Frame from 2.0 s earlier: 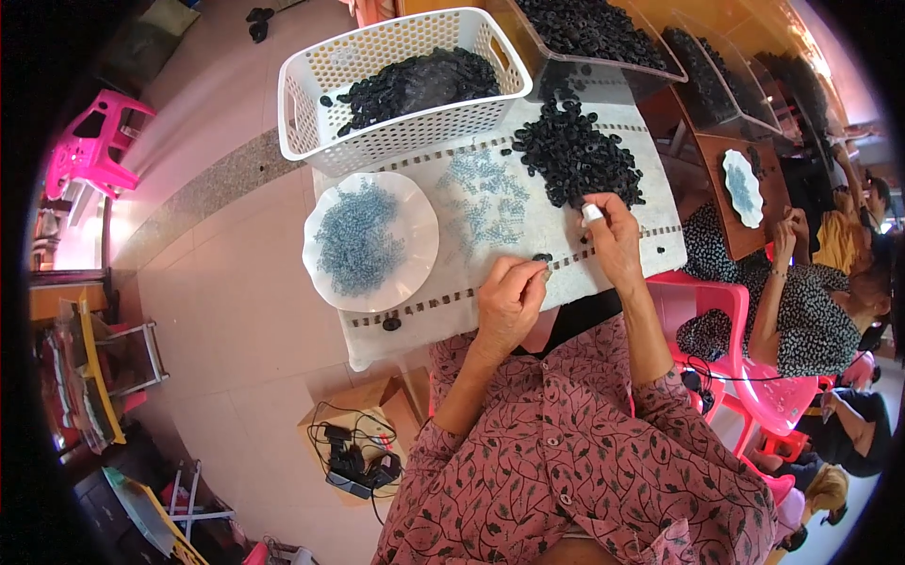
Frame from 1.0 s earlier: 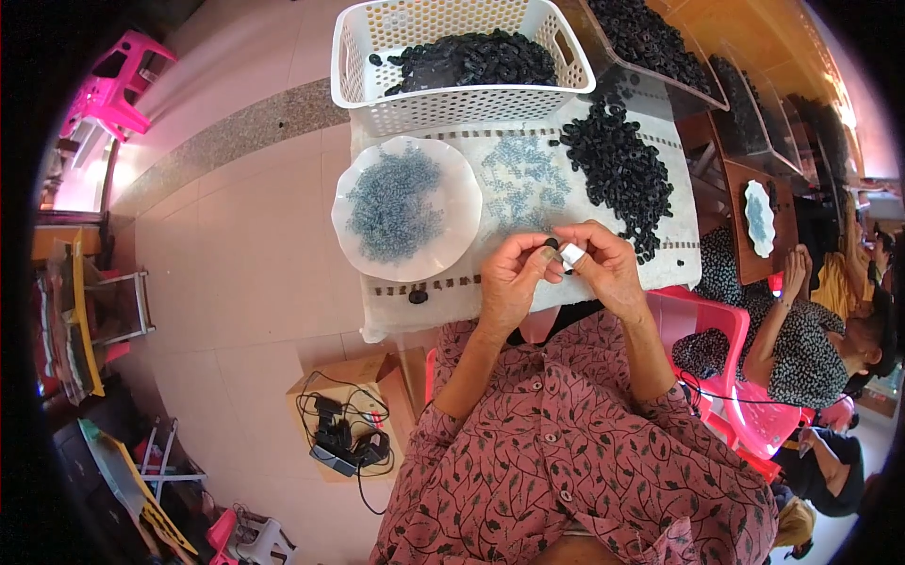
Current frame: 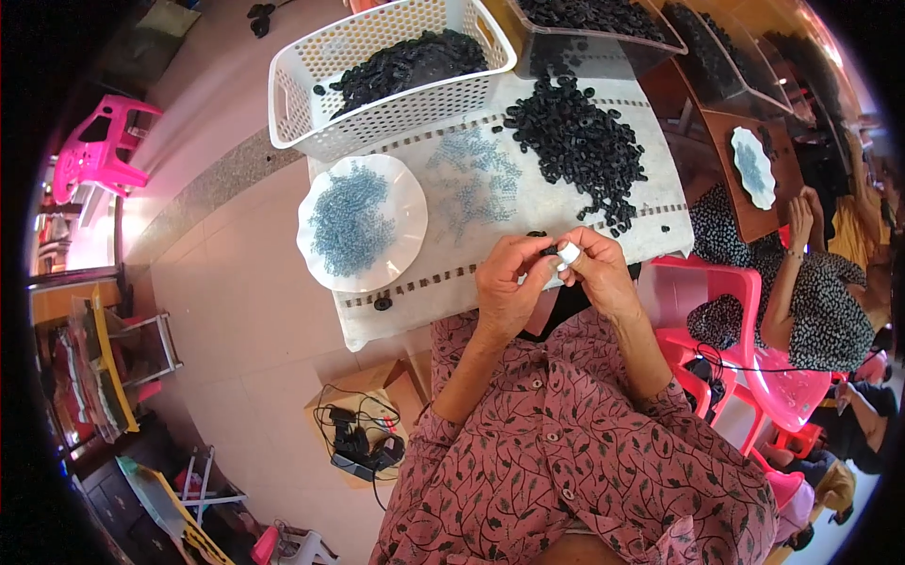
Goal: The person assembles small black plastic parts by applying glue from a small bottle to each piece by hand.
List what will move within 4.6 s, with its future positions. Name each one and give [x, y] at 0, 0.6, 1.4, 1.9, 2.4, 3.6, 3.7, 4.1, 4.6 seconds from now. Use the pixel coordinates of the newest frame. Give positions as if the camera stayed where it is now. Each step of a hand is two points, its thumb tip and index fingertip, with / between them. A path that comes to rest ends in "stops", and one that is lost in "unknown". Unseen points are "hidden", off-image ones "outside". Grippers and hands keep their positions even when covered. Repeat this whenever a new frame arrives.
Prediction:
small black oval plastic part: [550, 250] [507, 235] [512, 233] [508, 230] [526, 240] [507, 251] [503, 249] [503, 240] [508, 238]
left hand: [547, 260]/[547, 241] [499, 238]/[508, 225] [515, 246]/[511, 225] [508, 241]/[507, 220] [517, 249]/[521, 230] [502, 261]/[508, 242] [497, 258]/[503, 240] [497, 248]/[502, 229] [505, 248]/[507, 228]
right hand: [566, 245]/[556, 248] [549, 226]/[540, 216] [551, 222]/[546, 212] [556, 224]/[550, 217] [550, 239]/[545, 233] [599, 219]/[594, 208] [623, 226]/[617, 214] [597, 230]/[592, 215] [595, 228]/[596, 212]

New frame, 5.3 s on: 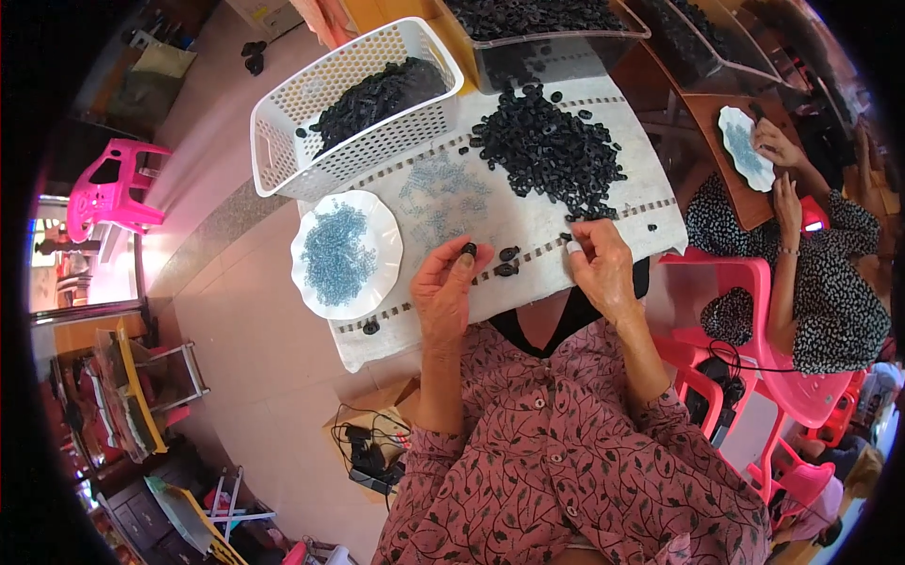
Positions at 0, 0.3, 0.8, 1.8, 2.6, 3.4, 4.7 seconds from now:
small black oval plastic part: [468, 250] [493, 255] [521, 263] [517, 265] [531, 266] stops
tiny black plastic insert: hidden hidden hidden [561, 241] [544, 265] [545, 273] [544, 273]
left hand: [467, 259]/[468, 239] [486, 264]/[489, 242] [513, 270]/[520, 253] [509, 265]/[517, 257] [523, 271]/[531, 254] stops
right hand: [580, 249]/[579, 231] [580, 244]/[575, 226] [577, 241]/[575, 226] [572, 250]/[571, 241] [557, 269]/[549, 257] [557, 278]/[549, 268] [554, 275]/[547, 268]

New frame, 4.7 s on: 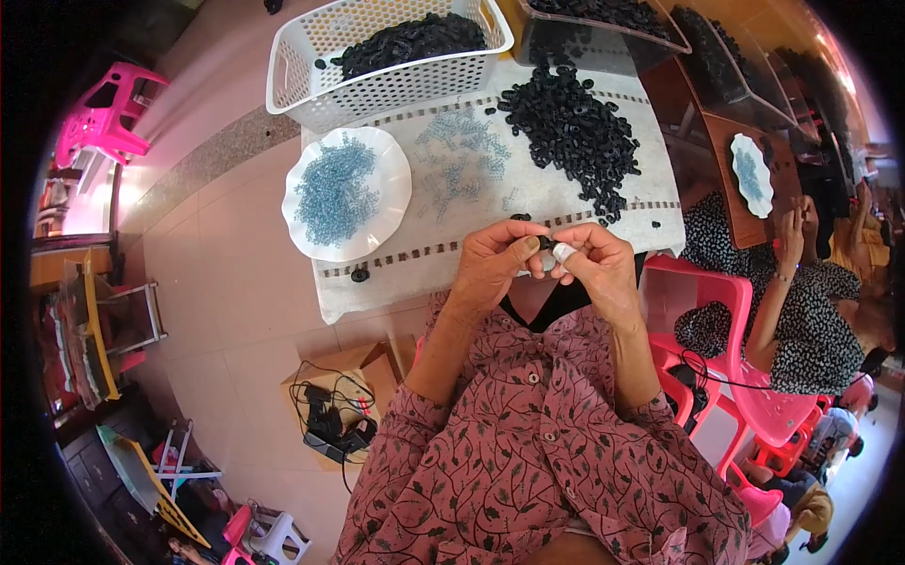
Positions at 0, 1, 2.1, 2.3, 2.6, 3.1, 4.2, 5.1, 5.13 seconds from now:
small black oval plastic part: [543, 242] [541, 245] [551, 256] [553, 262] [552, 261] [549, 249] stops
left hand: [531, 242]/[542, 231] [530, 244]/[541, 233] [539, 253]/[548, 246] [544, 259]/[552, 253] [546, 259]/[551, 254] [542, 247]/[548, 237] [541, 249]/[551, 237] [535, 246]/[543, 240] [536, 246]/[544, 241]
right hand: [563, 248]/[556, 240] [557, 253]/[553, 243] [563, 256]/[559, 256] [565, 261]/[565, 263] [566, 257]/[566, 262] [564, 251]/[559, 243] [564, 255]/[558, 243] stops

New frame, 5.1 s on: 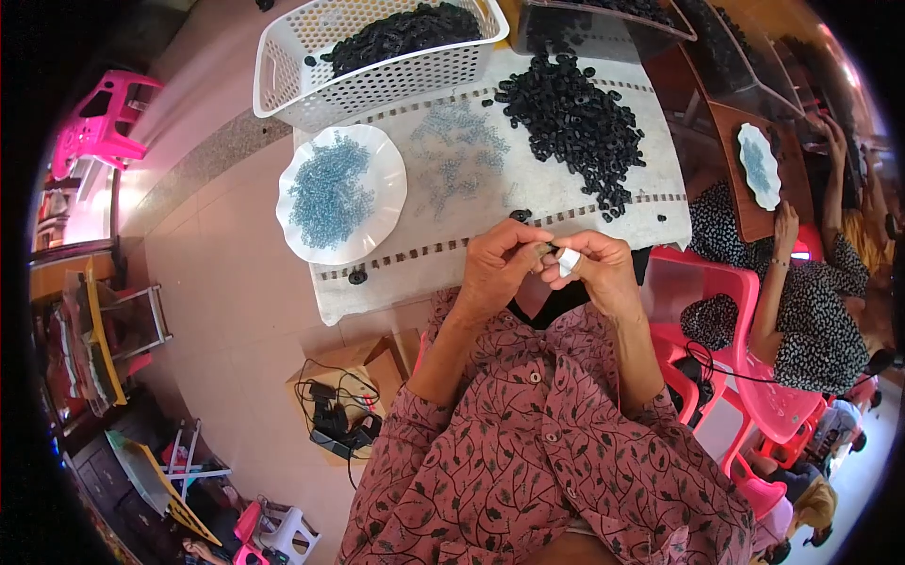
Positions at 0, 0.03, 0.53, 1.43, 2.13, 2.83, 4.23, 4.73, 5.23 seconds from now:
small black oval plastic part: [550, 250] [552, 250] [560, 260] [555, 252] [557, 252] [550, 242] [563, 258] [554, 252] [539, 228]
left hand: [537, 242]/[545, 237] [537, 243]/[546, 238] [550, 257]/[558, 252] [548, 251]/[556, 242] [545, 252]/[554, 243] [534, 235]/[548, 237] [553, 256]/[562, 248] [547, 247]/[550, 241] [507, 195]/[505, 191]
right hand: [565, 251]/[555, 244] [566, 252]/[556, 244] [573, 258]/[569, 258] [561, 249]/[564, 251] [567, 249]/[565, 253] [570, 244]/[560, 248] [580, 255]/[571, 258] [566, 247]/[558, 244] [559, 235]/[556, 225]

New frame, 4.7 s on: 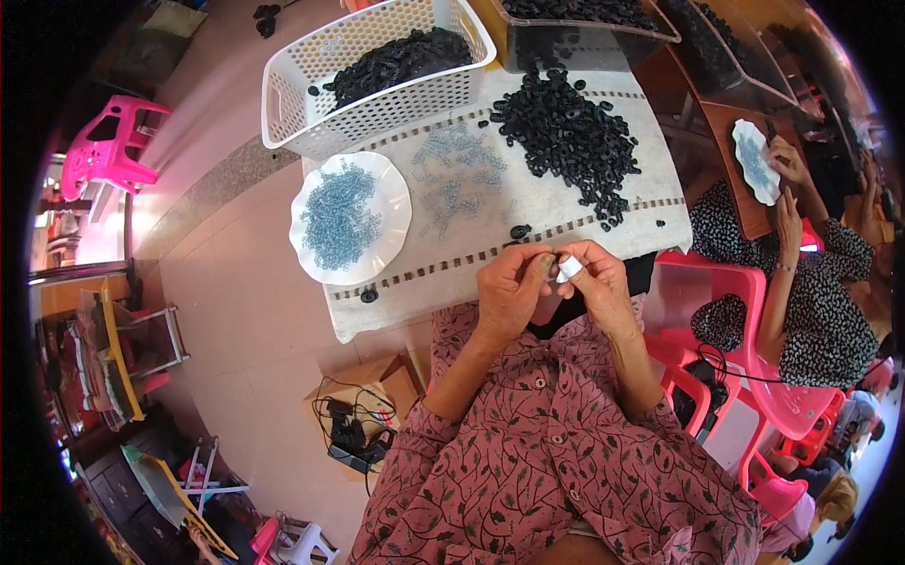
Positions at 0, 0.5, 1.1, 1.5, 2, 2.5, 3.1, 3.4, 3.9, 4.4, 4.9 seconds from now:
small black oval plastic part: [554, 264] [540, 242] stops
left hand: [548, 260]/[551, 254] [507, 212]/[505, 208] [511, 202]/[508, 205] [547, 230]/[550, 227] [556, 229]/[559, 227] [564, 224]/[568, 229] [553, 180]/[554, 167] [541, 184]/[543, 173] [552, 168]/[556, 151] [559, 177]/[560, 163] [564, 190]/[570, 181]
right hand: [566, 259]/[559, 257] [560, 248]/[556, 238] [565, 249]/[563, 230] [573, 244]/[571, 226] [593, 237]/[590, 219] [585, 238]/[583, 224] [577, 240]/[580, 234] stops

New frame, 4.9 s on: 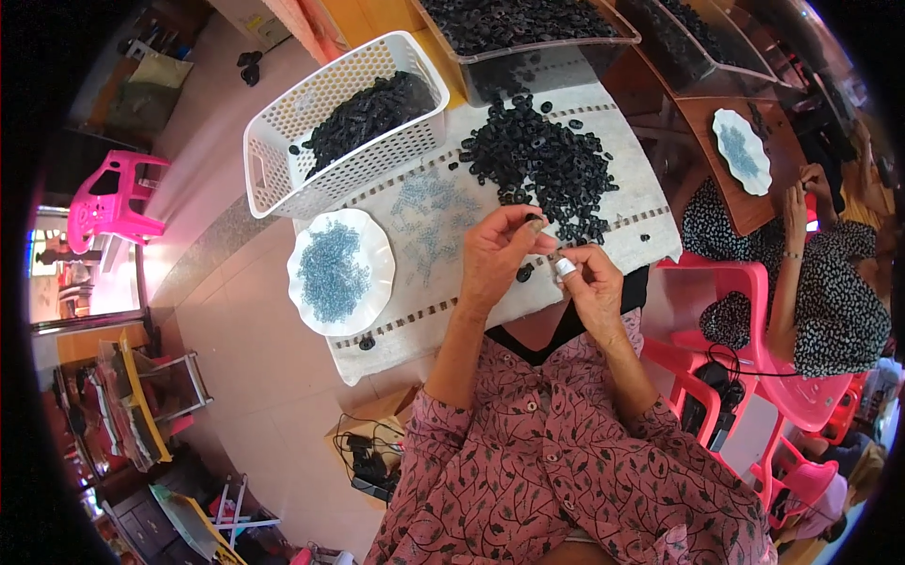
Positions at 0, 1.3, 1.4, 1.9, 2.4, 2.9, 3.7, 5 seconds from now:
small black oval plastic part: [533, 218] [530, 297] [530, 296] [510, 284] [490, 276] [494, 273] [509, 277] [515, 284]
tiny black plastic insert: hidden hidden hidden hidden hidden [515, 252] [521, 277] [523, 285]
left hand: [535, 223]/[541, 213] [532, 305]/[533, 290] [532, 305]/[533, 290] [504, 288]/[510, 276] [483, 281]/[491, 266] [483, 278]/[491, 264] [495, 280]/[506, 267] [506, 287]/[514, 277]
right hand: [563, 264]/[563, 258] [554, 305]/[543, 288] [555, 308]/[541, 289] [552, 270]/[539, 255] [536, 223]/[525, 208] [526, 260]/[523, 253] [529, 279]/[523, 271] [534, 286]/[525, 280]

